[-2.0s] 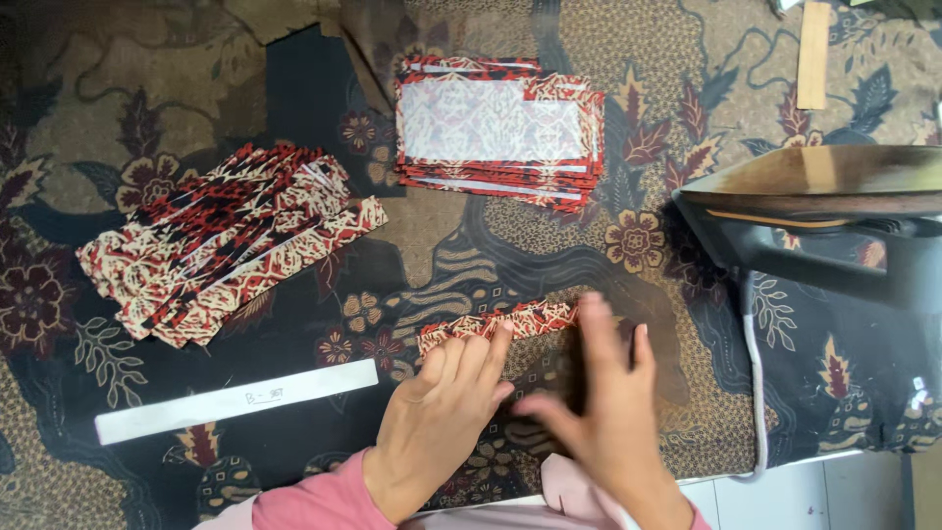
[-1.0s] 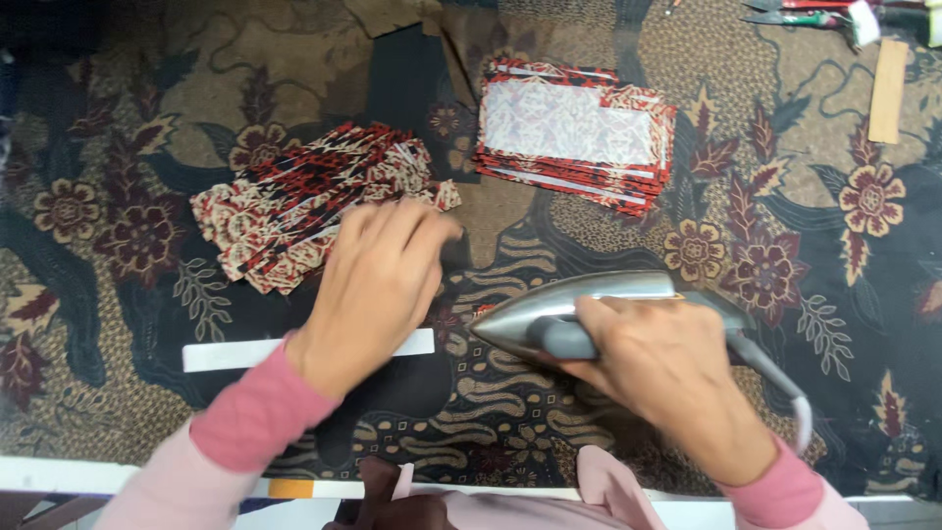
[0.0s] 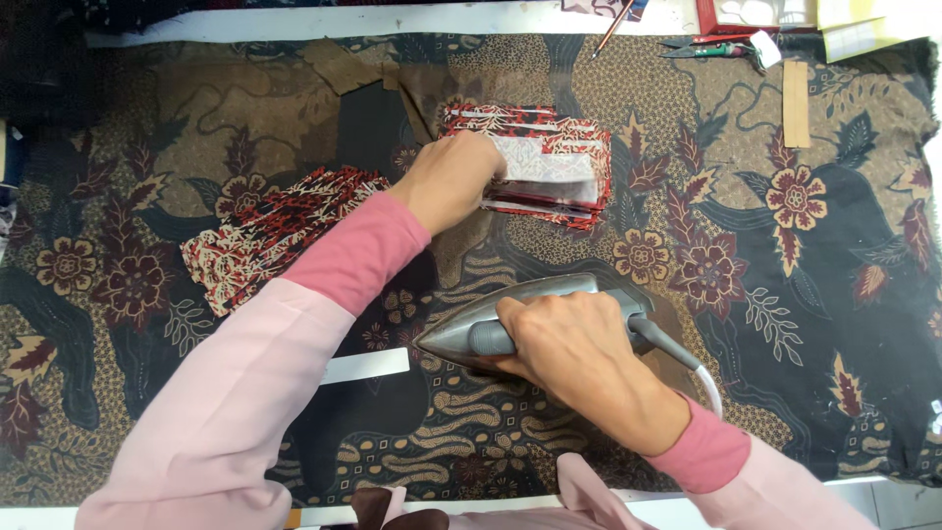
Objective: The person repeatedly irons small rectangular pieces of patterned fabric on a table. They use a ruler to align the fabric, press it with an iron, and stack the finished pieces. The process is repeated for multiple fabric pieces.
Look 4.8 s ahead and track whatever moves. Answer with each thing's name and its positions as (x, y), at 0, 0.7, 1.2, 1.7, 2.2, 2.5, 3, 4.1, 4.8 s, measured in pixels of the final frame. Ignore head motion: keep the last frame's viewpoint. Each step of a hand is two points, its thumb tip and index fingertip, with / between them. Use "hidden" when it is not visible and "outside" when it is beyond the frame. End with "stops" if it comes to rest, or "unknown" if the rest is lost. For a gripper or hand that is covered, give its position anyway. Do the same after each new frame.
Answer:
grey electric iron: (533, 321) (695, 335) (801, 235) (798, 217) stops
white paper ruler strip: (346, 368) (346, 368) (346, 368) (346, 368) (330, 346) (452, 358) (521, 313) (512, 311) (525, 297)
red patterned fabric piece: hidden (537, 323) (513, 309) (355, 252) (350, 262) stops
red patterned fabric piece: (530, 162) (527, 200) (527, 200) (527, 200) (531, 257) (536, 304) (536, 304) (534, 295) (545, 291)
left hand: (478, 178)/(500, 173) (512, 313)/(511, 288) (487, 306)/(488, 301) (336, 284)/(330, 264) (359, 352)/(356, 339) (502, 368)/(505, 349) (452, 316)/(449, 300) (482, 345)/(485, 325) (484, 317)/(485, 307)
right hand: (493, 361)/(523, 330) (645, 346)/(686, 325) (767, 237)/(766, 232) (633, 319)/(641, 291) (528, 343)/(529, 291) (565, 378)/(578, 334) (619, 317)/(646, 297) (557, 371)/(586, 316) (588, 313)/(601, 295)

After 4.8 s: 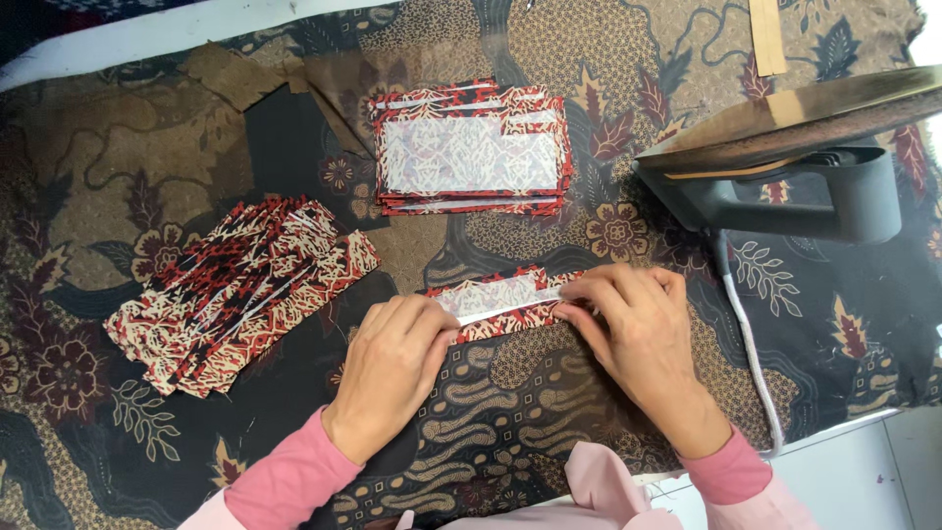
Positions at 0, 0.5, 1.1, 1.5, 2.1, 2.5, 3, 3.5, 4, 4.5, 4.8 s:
white paper ruler strip: (489, 311) (492, 308) (488, 308) (484, 309) (480, 314) (478, 312) (481, 307) (483, 302) (485, 298) (391, 331) (286, 378)
left hand: (450, 337)/(448, 327) (454, 357)/(465, 327) (450, 345)/(460, 315) (455, 349)/(456, 310) (447, 340)/(442, 335) (448, 351)/(462, 329) (446, 351)/(455, 319) (440, 309)/(440, 303) (444, 308)/(443, 303) (276, 372)/(313, 346) (269, 388)/(270, 360)
right hand: (561, 311)/(572, 290) (547, 345)/(555, 305) (581, 314)/(554, 288) (562, 324)/(559, 293) (566, 315)/(564, 300) (568, 319)/(545, 298) (565, 324)/(548, 294) (571, 285)/(562, 276) (461, 401)/(473, 287) stops

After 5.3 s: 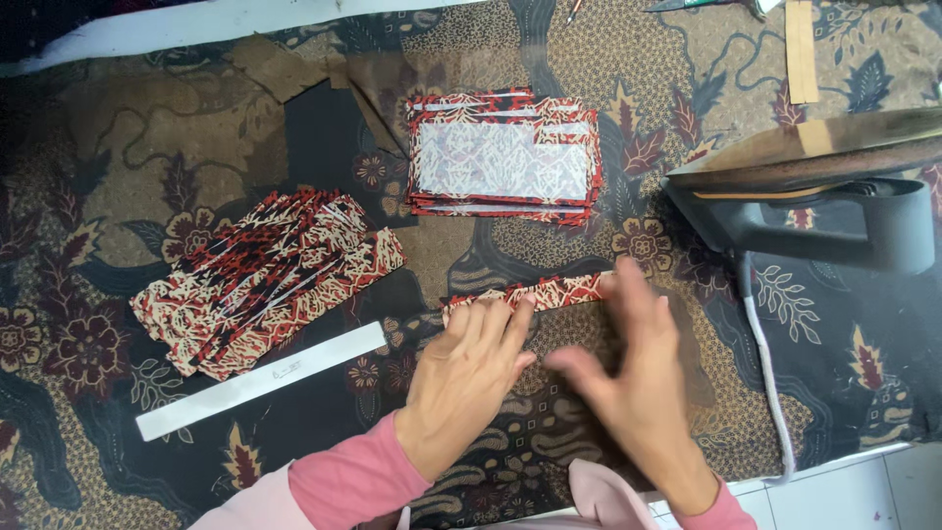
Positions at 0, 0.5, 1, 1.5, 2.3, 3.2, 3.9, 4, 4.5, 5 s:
grey electric iron: (812, 188) (727, 221) (551, 306) (540, 311) (648, 307) (826, 202) (825, 184) stops
white paper ruler strip: (262, 381) (262, 381) (262, 381) (262, 381) (262, 381) (262, 381) (262, 381) (262, 381) (401, 381) (545, 334)
red patterned fabric piece: (533, 297) (531, 296) hidden hidden (483, 310) (548, 294) (333, 288) stops
red patterned fabric piece: (503, 162) (503, 162) (503, 162) (508, 170) (539, 199) (536, 200) (536, 200) (532, 203) (544, 324) (547, 332)
left hand: (527, 357)/(521, 295) (521, 352)/(520, 291) (463, 229)/(476, 200) (481, 202)/(478, 200) (477, 251)/(477, 245) (506, 297)/(503, 267) (294, 313)/(292, 296) (305, 355)/(296, 331) (438, 379)/(437, 364) (461, 352)/(455, 333)
right hand: (561, 359)/(639, 278) (717, 248)/(765, 246) (507, 352)/(529, 311) (498, 354)/(521, 317) (581, 323)/(619, 297) (838, 228)/(822, 229) (598, 288)/(564, 252) (590, 275)/(543, 236) (575, 402)/(567, 359) (641, 318)/(678, 278)

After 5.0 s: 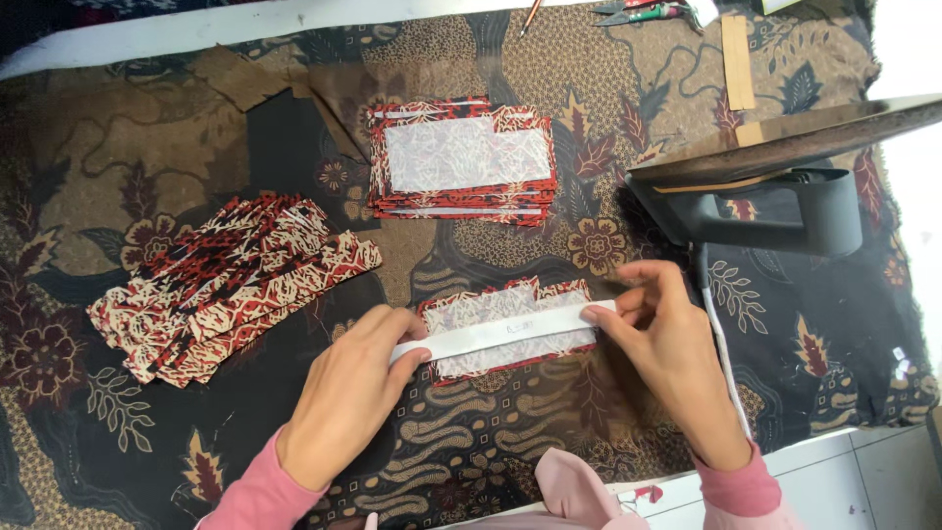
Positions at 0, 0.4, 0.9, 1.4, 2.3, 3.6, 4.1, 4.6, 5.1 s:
grey electric iron: (762, 177) (762, 177) (762, 177) (762, 177) (762, 177) (762, 177) (762, 177) (762, 177) (755, 159)
white paper ruler strip: (503, 331) (496, 329) (477, 325) (482, 321) (472, 310) (480, 304) (248, 381) (199, 404) (199, 404)
red patterned fabric piece: (508, 330) (508, 330) (503, 325) (499, 318) (497, 310) (501, 300) (505, 299) (494, 298) (503, 297)
left hand: (422, 352)/(416, 333) (418, 351)/(412, 337) (439, 376)/(462, 344) (465, 372)/(461, 342) (441, 358)/(450, 329) (402, 331)/(437, 310) (161, 402)/(177, 375) (490, 357)/(483, 297) (493, 349)/(489, 294)
right hand: (596, 314)/(629, 275) (579, 310)/(624, 268) (585, 335)/(563, 308) (550, 354)/(559, 310) (551, 341)/(547, 301) (453, 407)/(470, 288) (456, 402)/(470, 288) (481, 392)/(521, 273) (738, 216)/(768, 190)

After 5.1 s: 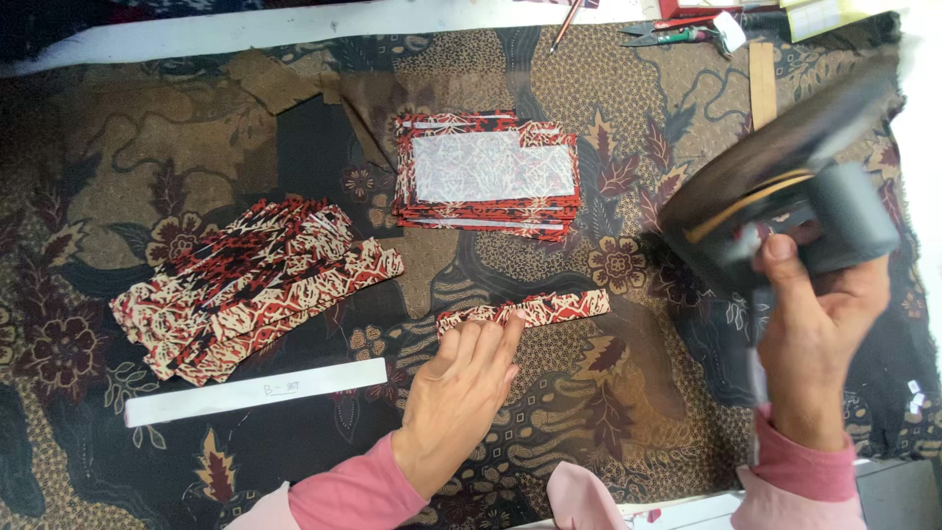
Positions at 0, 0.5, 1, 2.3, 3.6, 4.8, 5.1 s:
grey electric iron: (783, 188) (587, 317) (537, 325) (574, 334) (789, 219) (784, 208) (784, 208)
white paper ruler strip: (256, 392) (256, 392) (256, 392) (256, 392) (256, 392) (491, 385) (510, 363)
red patterned fabric piece: (524, 312) (447, 335) (447, 335) (447, 335) (412, 315) (303, 307) (303, 307)
red patterned fabric piece: (493, 168) (493, 168) (497, 170) (523, 236) (521, 368) stops
left hand: (513, 364)/(511, 308) (426, 316)/(444, 298) (474, 222)/(471, 211) (509, 253)/(495, 247) (369, 311)/(373, 280) (487, 388)/(496, 359) (429, 385)/(424, 371)
right hand: (768, 244)/(798, 220) (545, 351)/(583, 317) (489, 367)/(527, 331) (525, 354)/(556, 320) (765, 260)/(760, 262) (601, 361)/(615, 327) (609, 330)/(646, 290)

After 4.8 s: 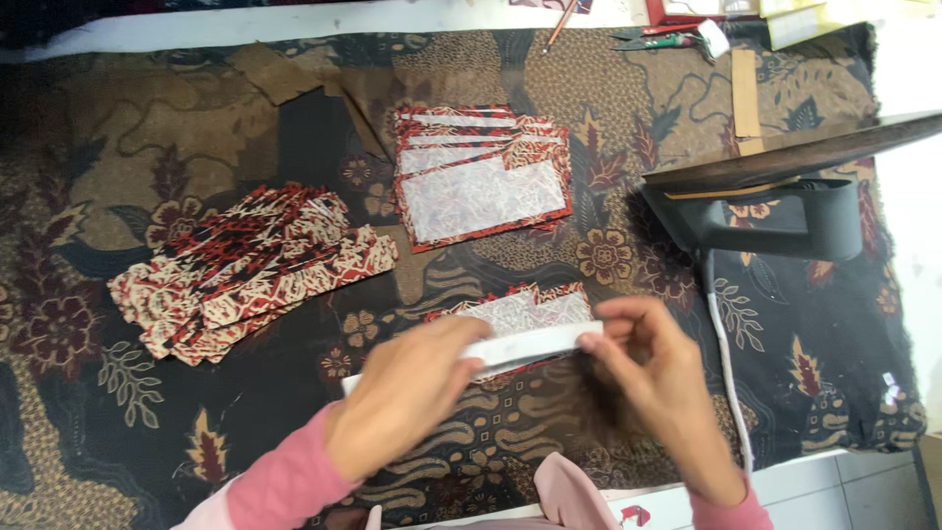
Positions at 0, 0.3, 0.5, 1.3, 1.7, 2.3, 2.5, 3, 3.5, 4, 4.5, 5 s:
white paper ruler strip: (483, 355) (500, 339) (496, 339) (492, 339) (492, 341) (496, 330) (495, 329) (494, 331) (492, 327) (489, 324) (487, 320) (301, 402)
red patterned fabric piece: (512, 319) (512, 319) (512, 319) (499, 321) (497, 313) (497, 305) (495, 306) (492, 304) (483, 299) (481, 305) stops
left hand: (479, 359)/(488, 332) (423, 359)/(418, 346) (419, 359)/(415, 346) (444, 386)/(474, 354) (467, 380)/(466, 369) (459, 358)/(462, 348) (461, 357)/(462, 346) (467, 370)/(474, 340) (449, 359)/(464, 325) (442, 343)/(446, 326) (426, 348)/(447, 324) (190, 435)/(210, 400)
right hand: (588, 343)/(602, 312) (596, 316)/(632, 278) (589, 314)/(626, 275) (558, 379)/(567, 316) (562, 351)/(560, 315) (566, 323)/(567, 310) (568, 323)/(565, 311) (556, 343)/(548, 318) (582, 332)/(544, 300) (568, 323)/(543, 293) (460, 425)/(467, 308) (461, 423)/(465, 309)

